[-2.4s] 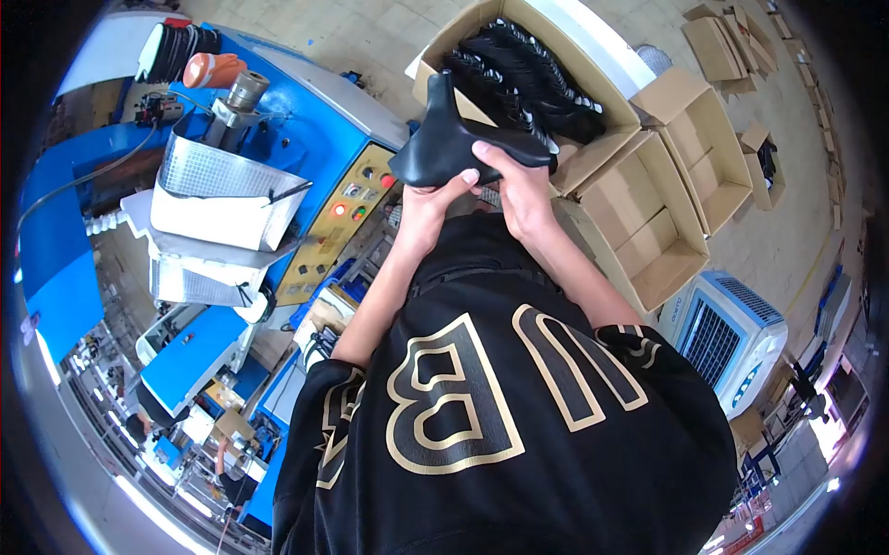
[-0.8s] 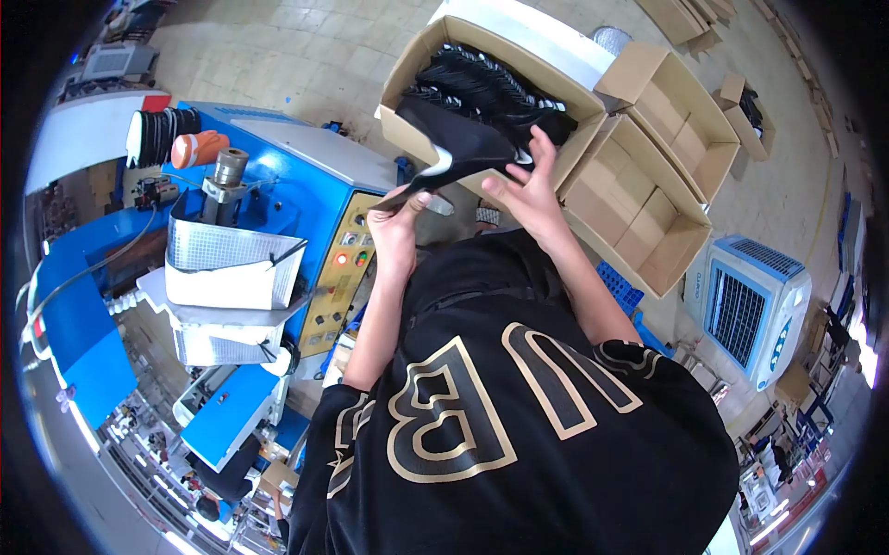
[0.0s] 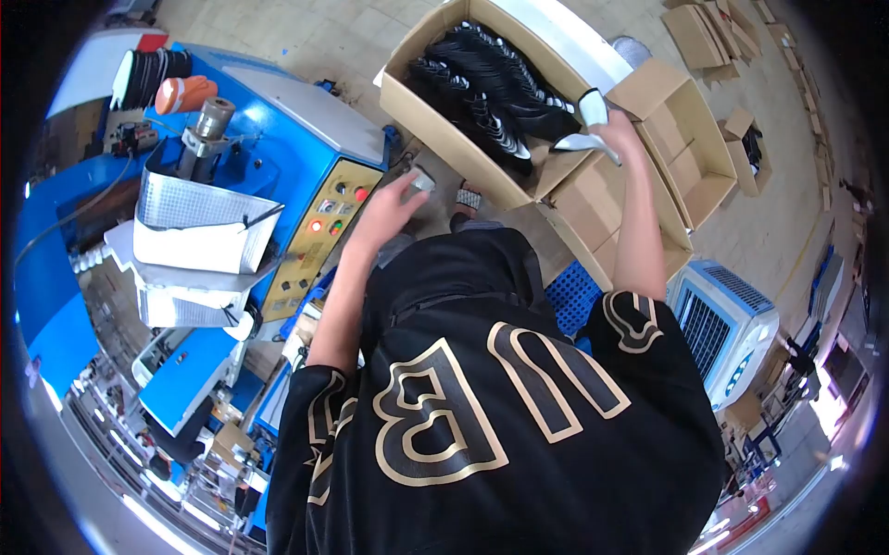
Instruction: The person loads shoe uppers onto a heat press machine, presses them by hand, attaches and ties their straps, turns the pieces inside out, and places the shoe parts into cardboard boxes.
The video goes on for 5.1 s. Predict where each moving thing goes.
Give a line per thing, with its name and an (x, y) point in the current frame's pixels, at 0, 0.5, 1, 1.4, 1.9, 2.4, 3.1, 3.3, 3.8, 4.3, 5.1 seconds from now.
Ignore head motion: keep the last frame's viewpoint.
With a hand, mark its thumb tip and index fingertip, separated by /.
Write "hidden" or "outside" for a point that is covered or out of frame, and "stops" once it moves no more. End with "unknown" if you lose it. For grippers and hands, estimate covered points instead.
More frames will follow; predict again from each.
black leather shoe upper: (586, 128) (550, 112) (546, 116) stops
black leather shoe upper: hidden hidden hidden hidden hidden hidden (125, 270) (125, 270) (132, 261) (196, 232) (222, 233)
left hand: (426, 196)/(416, 174) (372, 320)/(379, 317) (379, 316)/(379, 314) (382, 313)/(382, 309) (371, 317)/(369, 313) (364, 321)/(362, 318) (136, 301)/(137, 297) (131, 290)/(133, 286) (155, 304)/(161, 299) (185, 309)/(151, 290) (218, 267)/(218, 256)
right hand: (590, 130)/(594, 121) (555, 80)/(546, 97) (566, 84)/(553, 101) (545, 130)/(561, 109) (535, 112)/(573, 104) (538, 134)/(561, 122) (313, 161)/(322, 156) (154, 267)/(150, 255) (137, 259)/(142, 252) (212, 243)/(206, 223) (259, 190)/(258, 218)

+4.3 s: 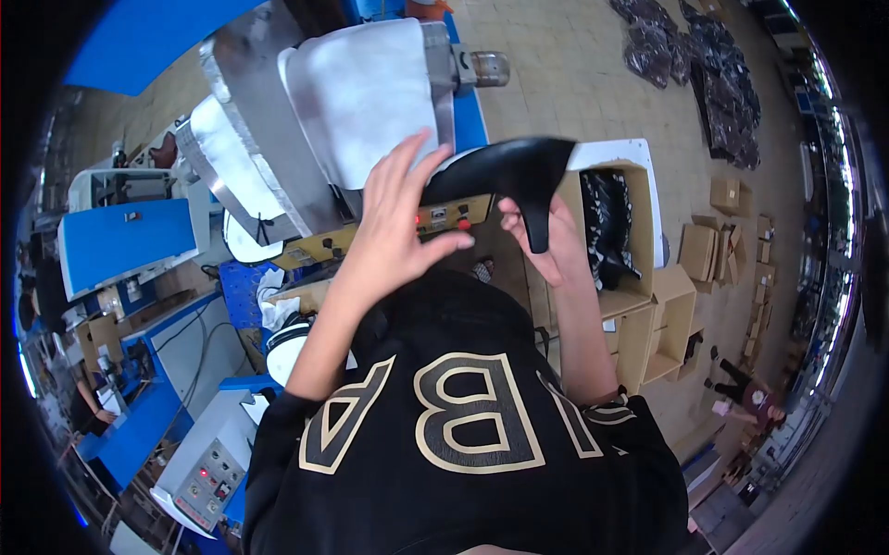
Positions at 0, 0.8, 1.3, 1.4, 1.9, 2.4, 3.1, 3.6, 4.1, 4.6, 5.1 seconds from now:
black leather shoe upper: (517, 173) (584, 226) (586, 219) (593, 226) (597, 243) (625, 251) (622, 248) (616, 282) (654, 282) (620, 271) (615, 268)
left hand: (469, 228)/(447, 157) (565, 244)/(566, 234) (580, 244)/(592, 237) (588, 250)/(599, 242) (592, 270)/(592, 252) (622, 289)/(623, 272) (618, 289)/(620, 284) (609, 309)/(621, 302) (523, 287)/(519, 276) (405, 314)/(404, 309) (263, 242)/(252, 240)
right hand: (527, 202)/(519, 175) (639, 243)/(594, 240) (650, 280)/(606, 247) (637, 298)/(609, 256) (621, 276)/(615, 268) (649, 285)/(647, 281) (627, 303)/(625, 286) (635, 294)/(613, 290) (662, 286)/(653, 286) (647, 278)/(633, 286) (466, 196)/(467, 185)

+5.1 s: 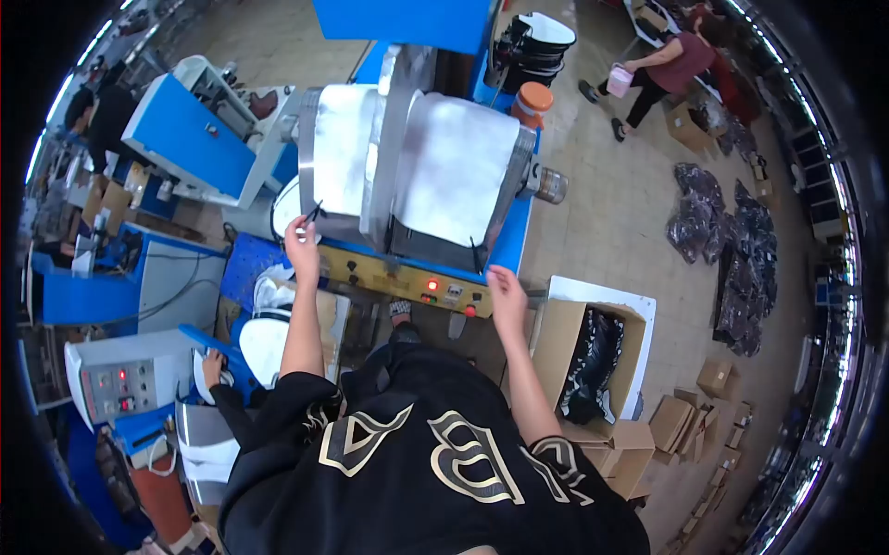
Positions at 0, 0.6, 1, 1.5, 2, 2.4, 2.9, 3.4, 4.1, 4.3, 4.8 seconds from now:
white fabric pad with black ties: (424, 164) (416, 165) (413, 166) (408, 153) (413, 167) (406, 164) (386, 189) (396, 231) (395, 283) (408, 283) (409, 289)
black fabric strap: hidden hidden hidden hidden hidden hidden (294, 143) (304, 215) (306, 298) (344, 319) (356, 297)
left hand: (312, 224)/(304, 216) (299, 221)/(301, 223) (298, 234)/(299, 233) (302, 87)/(306, 89) (361, 77)/(359, 70) (344, 54)/(346, 50) (294, 139)/(298, 133) (301, 211)/(312, 215) (316, 294)/(314, 288) (349, 323)/(351, 316) (347, 311)/(349, 305)
right hand: (492, 275)/(496, 267) (476, 267)/(480, 262) (477, 274)/(476, 272) (557, 151)/(559, 170) (503, 103)/(513, 107) (519, 78)/(531, 81) (498, 147)/(500, 147) (492, 219)/(486, 219) (450, 290)/(465, 277) (375, 331)/(370, 270) (366, 324)/(371, 320)

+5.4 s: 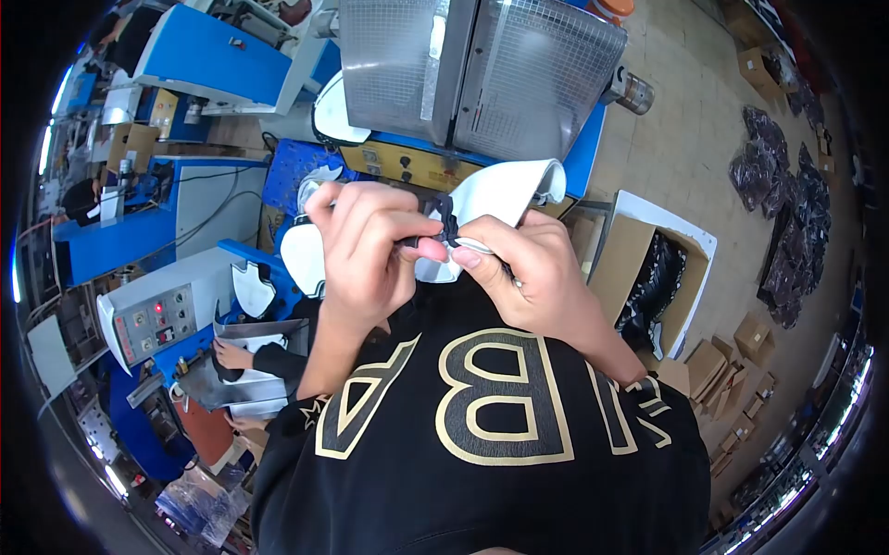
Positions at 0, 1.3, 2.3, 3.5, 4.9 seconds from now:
white fabric pad with black ties: (497, 197) (510, 193) (569, 215) (483, 241) (495, 222)
black fabric strap: (439, 222) (447, 215) (541, 239) (153, 202) (394, 228)
left hand: (446, 240)/(431, 219) (493, 264)/(482, 197) (565, 249)/(572, 205) (135, 176)/(162, 149) (321, 194)/(370, 196)
right hand: (454, 266)/(462, 245) (497, 232)/(499, 223) (579, 222)/(627, 162) (489, 259)/(481, 249) (456, 249)/(468, 214)

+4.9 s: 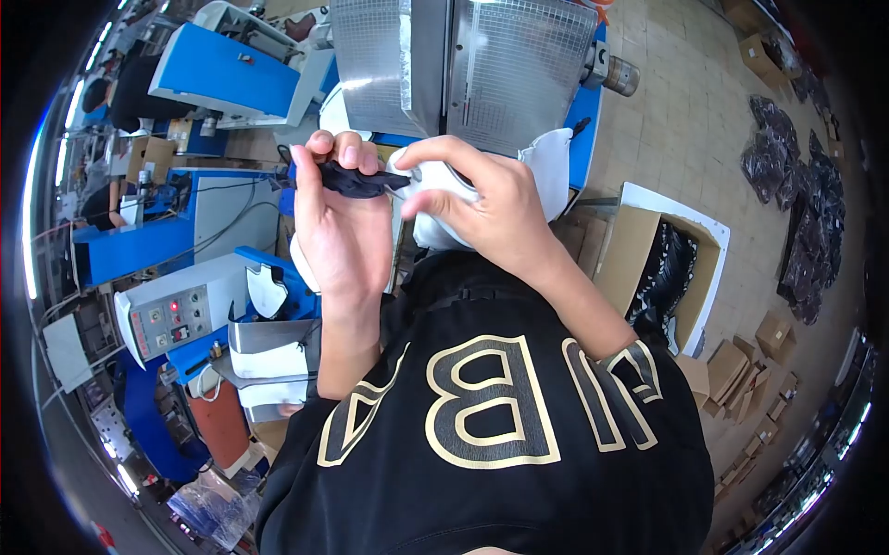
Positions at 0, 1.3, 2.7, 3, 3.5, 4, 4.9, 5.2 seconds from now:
white fabric pad with black ties: (465, 191) (533, 173) (447, 203) (435, 202) (422, 206) (420, 216) (417, 194) (415, 194)
black fabric strap: (347, 180) (398, 256) (444, 248) (400, 239) (382, 241) (406, 251) (434, 249) (406, 238)
left hand: (288, 155)/(324, 152) (409, 222)/(397, 209) (437, 252)/(439, 232) (425, 227)/(411, 212) (414, 220)/(392, 193) (411, 233)/(398, 207) (449, 246)/(436, 226) (421, 218)/(411, 207)
right hand: (407, 200)/(417, 169) (432, 222)/(445, 200) (446, 201)/(438, 186) (435, 203)/(426, 187) (427, 210)/(419, 190) (420, 219)/(408, 202) (450, 198)/(449, 196) (436, 223)/(434, 197)

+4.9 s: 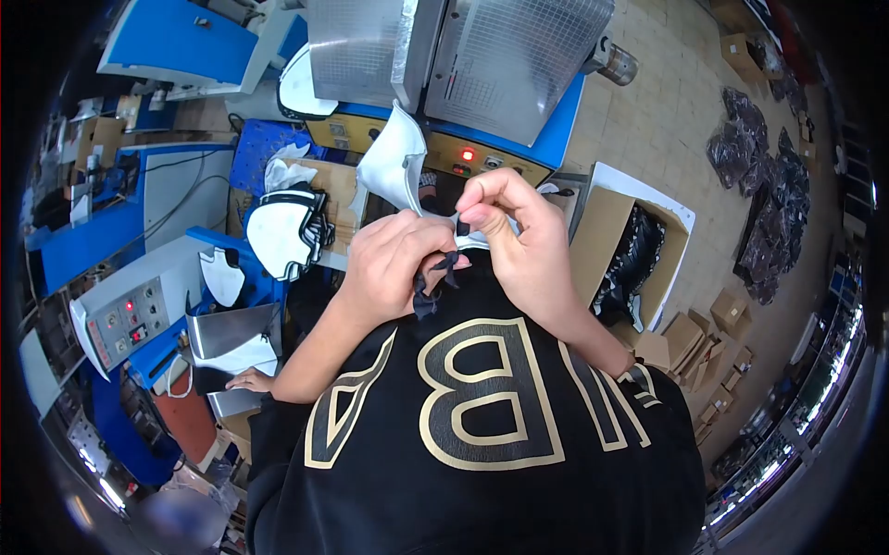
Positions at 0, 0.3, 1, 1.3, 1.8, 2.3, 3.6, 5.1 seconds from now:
white fabric pad with black ties: (424, 194) (425, 196) (432, 211) (437, 217) (449, 181) (482, 225) (485, 243) (485, 135)
black fabric strap: (444, 261) (415, 250) (415, 210) (431, 203) (462, 183) (438, 190) (400, 217) (498, 209)
left hand: (456, 253)/(449, 236) (429, 223)/(420, 211) (412, 207)/(407, 202) (418, 197)/(414, 190) (429, 221)/(451, 195) (401, 180)/(419, 168) (369, 176)/(364, 211) (498, 221)/(520, 179)
right hand: (466, 202)/(464, 200) (456, 237)/(447, 201) (450, 232)/(426, 217) (460, 220)/(433, 212) (479, 205)/(466, 193) (462, 244)/(470, 223) (488, 236)/(480, 236) (496, 213)/(508, 183)

